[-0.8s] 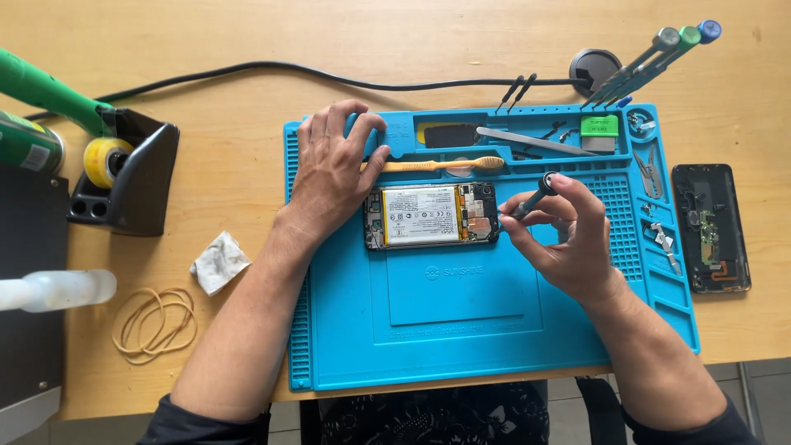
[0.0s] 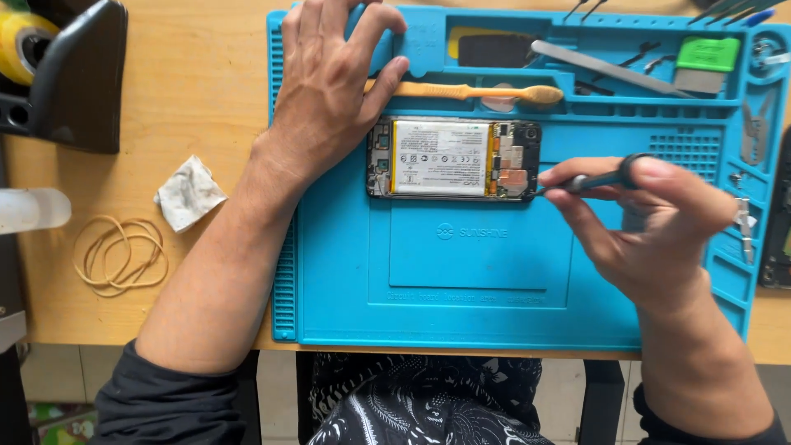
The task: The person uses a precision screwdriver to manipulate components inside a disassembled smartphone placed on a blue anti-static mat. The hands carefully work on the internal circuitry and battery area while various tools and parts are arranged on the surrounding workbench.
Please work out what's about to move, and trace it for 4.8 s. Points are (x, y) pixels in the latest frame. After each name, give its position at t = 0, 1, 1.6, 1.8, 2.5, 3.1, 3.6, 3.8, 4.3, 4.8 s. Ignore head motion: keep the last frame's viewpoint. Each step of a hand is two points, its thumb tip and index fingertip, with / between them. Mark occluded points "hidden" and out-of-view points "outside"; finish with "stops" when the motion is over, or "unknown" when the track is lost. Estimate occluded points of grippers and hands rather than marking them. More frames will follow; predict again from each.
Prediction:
dark precision screwdriver: (591, 182) (590, 185) (584, 179) (583, 180) (583, 190) (574, 191) (579, 187) (586, 188) (586, 177) (593, 176)
right hand: (554, 193)/(643, 182) (567, 199)/(646, 175) (565, 199)/(632, 148) (543, 205)/(637, 146) (611, 195)/(629, 180) (545, 203)/(607, 184) (563, 206)/(618, 176) (552, 196)/(631, 171) (606, 192)/(617, 151) (558, 182)/(634, 156)

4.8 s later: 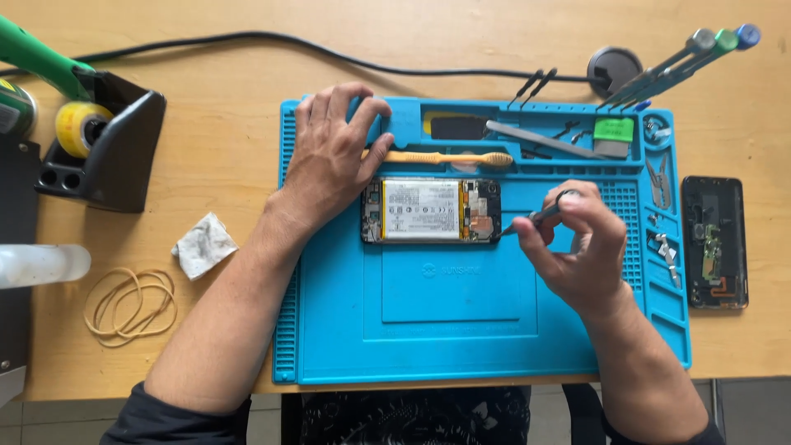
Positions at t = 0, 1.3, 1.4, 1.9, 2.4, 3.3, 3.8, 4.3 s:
dark precision screwdriver: (539, 216) (532, 217) (530, 220) (532, 222) (536, 207) (755, 172) (778, 176) (530, 216)
left hand: (389, 135)/(385, 117) (389, 133)/(384, 110) (390, 136)/(382, 112) (391, 135)/(385, 110) (389, 136)/(384, 111) (390, 134)/(384, 112) (390, 134)/(384, 112) (465, 229)/(469, 170)
right hand: (515, 222)/(564, 199) (511, 235)/(553, 208) (512, 229)/(547, 211) (508, 230)/(553, 216) (519, 228)/(561, 187) (719, 172)/(752, 167) (760, 168)/(774, 169) (552, 180)/(565, 165)

